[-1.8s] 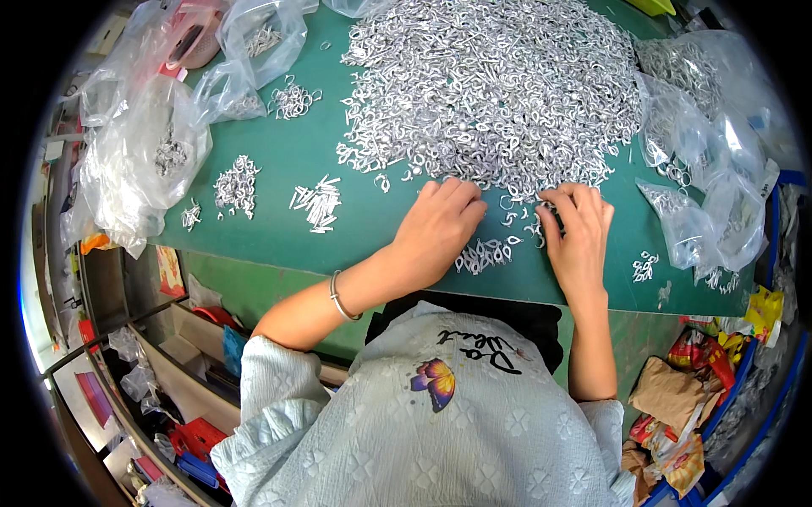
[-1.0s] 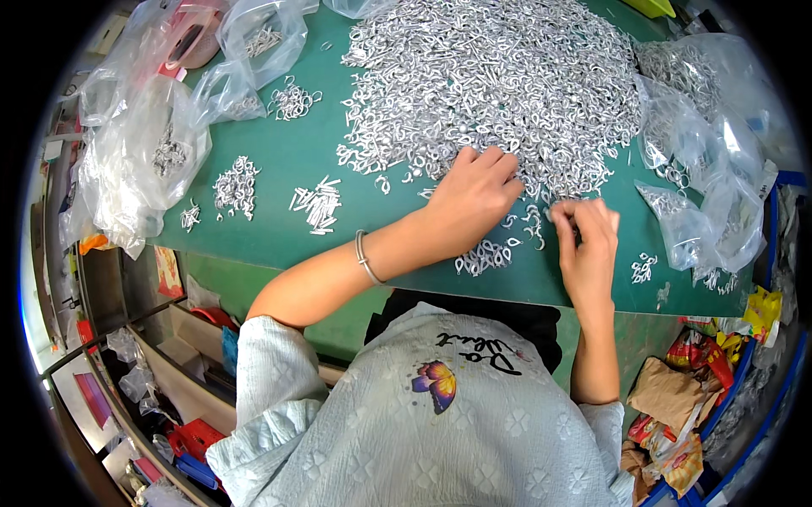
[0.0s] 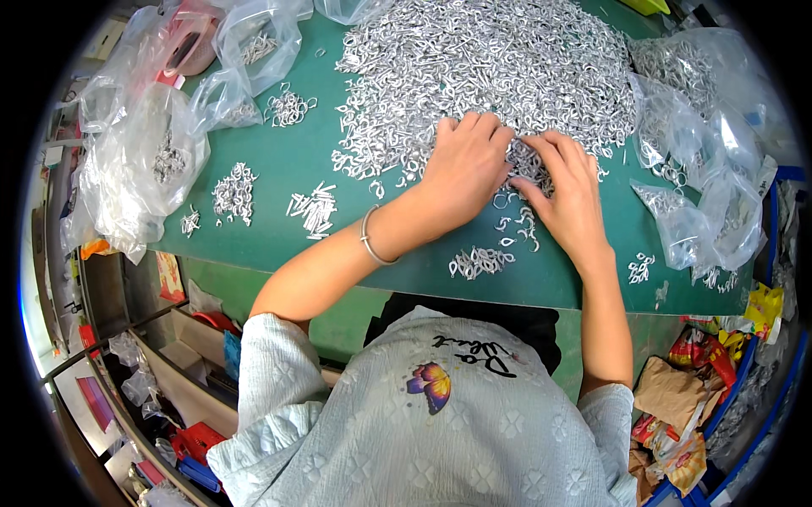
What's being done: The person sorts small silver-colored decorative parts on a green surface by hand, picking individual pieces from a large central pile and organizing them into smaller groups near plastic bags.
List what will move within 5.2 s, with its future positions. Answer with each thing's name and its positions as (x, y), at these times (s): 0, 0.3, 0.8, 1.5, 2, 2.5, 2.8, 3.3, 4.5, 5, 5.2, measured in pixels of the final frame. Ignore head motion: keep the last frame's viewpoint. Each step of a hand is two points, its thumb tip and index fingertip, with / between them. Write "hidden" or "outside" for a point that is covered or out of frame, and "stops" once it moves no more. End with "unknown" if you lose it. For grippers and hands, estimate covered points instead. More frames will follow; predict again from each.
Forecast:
left hand: (500, 163)/(511, 139) (484, 169)/(489, 160) (488, 166)/(491, 157) (494, 206)/(502, 192) (509, 161)/(517, 148) (487, 236)/(492, 225) (488, 186)/(497, 171) (483, 142)/(487, 139) (488, 182)/(498, 160) (480, 146)/(482, 138) (480, 195)/(483, 186)
right hand: (525, 177)/(532, 142) (575, 178)/(580, 172) (551, 196)/(553, 196) (544, 191)/(547, 181) (551, 187)/(559, 182) (559, 184)/(564, 177) (548, 225)/(551, 223) (522, 164)/(523, 148) (535, 183)/(535, 170) (560, 195)/(562, 188) (522, 250)/(525, 244)

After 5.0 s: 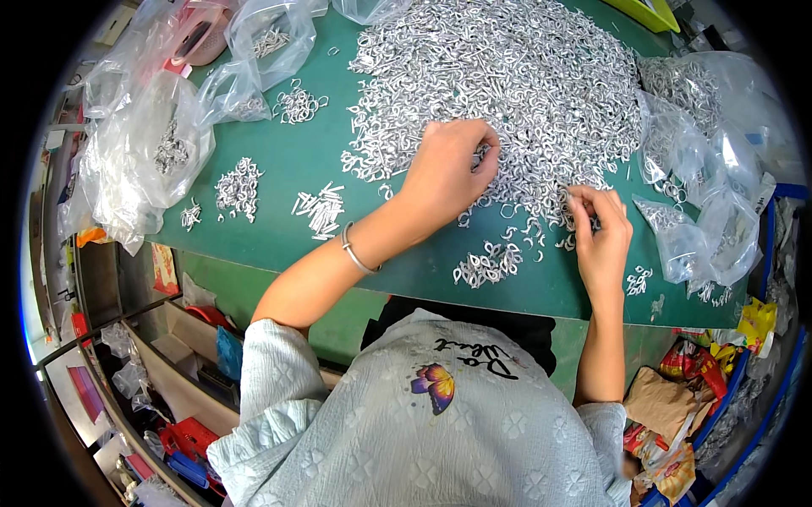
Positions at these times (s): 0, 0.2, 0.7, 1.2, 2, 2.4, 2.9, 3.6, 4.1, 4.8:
bunch of silver leaf-shaped parts: (488, 264) (488, 264) (488, 264) (488, 264) (494, 266) (646, 283) stops
left hand: (491, 155)/(494, 148) (489, 203)/(493, 194) (469, 178)/(478, 167) (464, 167)/(472, 155) (477, 263)/(501, 243) (500, 233)/(523, 226) (515, 224)/(532, 215) (525, 283)/(551, 239) (610, 291)/(637, 262) (559, 245)/(577, 229)
right hand: (566, 207)/(568, 200) (526, 259)/(529, 253) (571, 194)/(575, 189) (566, 190)/(569, 182) (513, 271)/(518, 245) (525, 289)/(528, 270) (534, 270)/(539, 241) (531, 290)/(535, 255) (600, 292)/(622, 265) (612, 271)/(622, 266)

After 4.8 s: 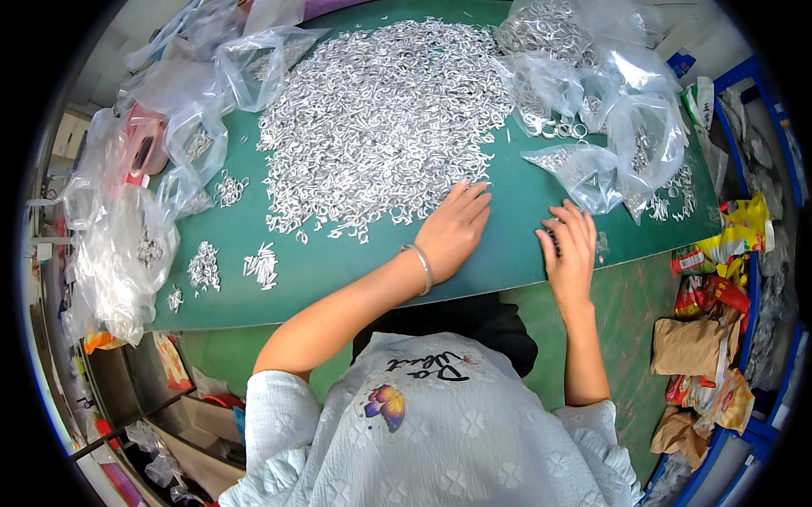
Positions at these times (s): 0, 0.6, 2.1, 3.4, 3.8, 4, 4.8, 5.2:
left hand: (473, 230)/(485, 209) (407, 239)/(426, 209) (397, 205)/(397, 197) (426, 196)/(434, 177) (421, 205)/(430, 189) (406, 204)/(416, 188) (410, 193)/(412, 179) (412, 198)/(413, 188)
right hand: (539, 233)/(547, 224) (440, 259)/(438, 220) (447, 193)/(441, 172) (515, 198)/(517, 193) (510, 211)/(510, 201) (502, 206)/(506, 202) (451, 180)/(455, 173) (463, 201)/(466, 195)

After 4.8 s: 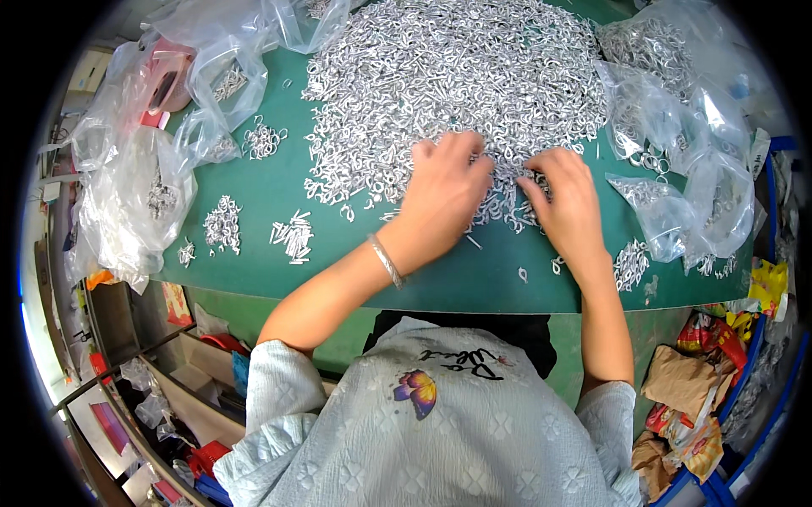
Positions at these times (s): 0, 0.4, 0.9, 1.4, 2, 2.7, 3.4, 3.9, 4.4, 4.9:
left hand: (481, 185)/(487, 171) (480, 189)/(484, 180) (473, 182)/(478, 171) (482, 180)/(499, 165) (468, 170)/(479, 155) (447, 170)/(456, 155) (473, 175)/(480, 170) (482, 190)/(484, 184) (508, 278)/(535, 261) (450, 189)/(465, 162)
right hand: (527, 181)/(535, 176) (538, 210)/(543, 205) (513, 160)/(518, 151) (544, 175)/(547, 166) (556, 194)/(559, 185) (535, 229)/(537, 211) (539, 225)/(547, 216) (540, 202)/(542, 189) (494, 176)/(494, 164) (496, 172)/(489, 166)

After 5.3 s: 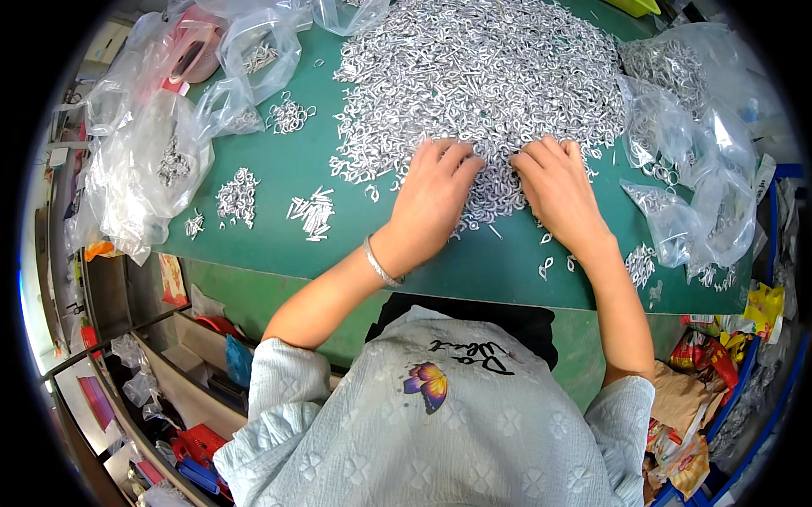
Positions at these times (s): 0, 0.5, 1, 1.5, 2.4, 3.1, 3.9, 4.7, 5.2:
left hand: (464, 186)/(483, 162) (459, 207)/(472, 193) (493, 221)/(500, 210) (535, 284)/(544, 271) (463, 236)/(464, 213) (443, 209)/(447, 196) (498, 245)/(513, 237) (483, 219)/(508, 195) (489, 224)/(511, 206)
right hand: (525, 174)/(519, 165) (555, 194)/(554, 188) (531, 204)/(536, 197) (533, 189)/(539, 185) (550, 190)/(553, 187) (570, 256)/(575, 245) (538, 272)/(548, 258) (534, 225)/(551, 192) (540, 225)/(549, 211)

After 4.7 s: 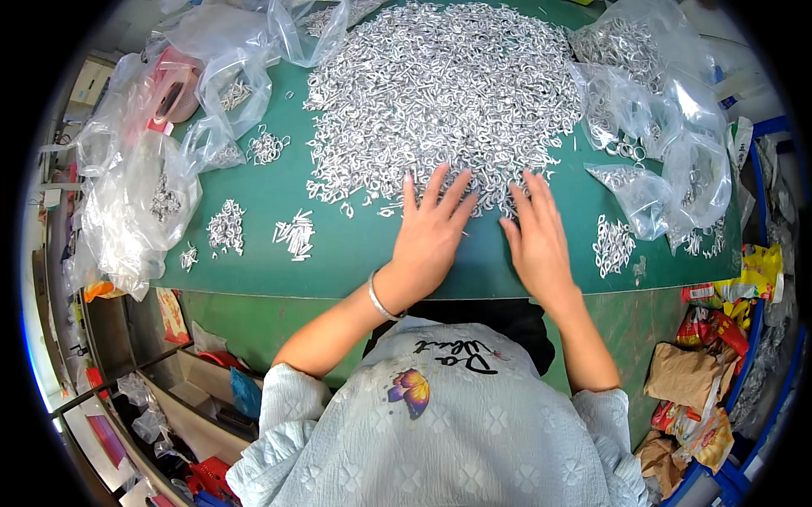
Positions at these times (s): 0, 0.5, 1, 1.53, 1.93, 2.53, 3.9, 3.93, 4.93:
left hand: (454, 223)/(474, 197) (460, 227)/(479, 206) (444, 209)/(451, 180) (428, 200)/(431, 176) (413, 215)/(423, 198) (347, 192)/(345, 173) (432, 242)/(436, 218) (440, 247)/(445, 223) (469, 278)/(480, 261)
right hand: (505, 221)/(516, 188) (511, 220)/(516, 205) (510, 242)/(513, 238) (509, 213)/(515, 202) (510, 199)/(505, 180) (490, 208)/(484, 193) (476, 253)/(481, 248) (477, 258)/(482, 252) (521, 210)/(523, 210)

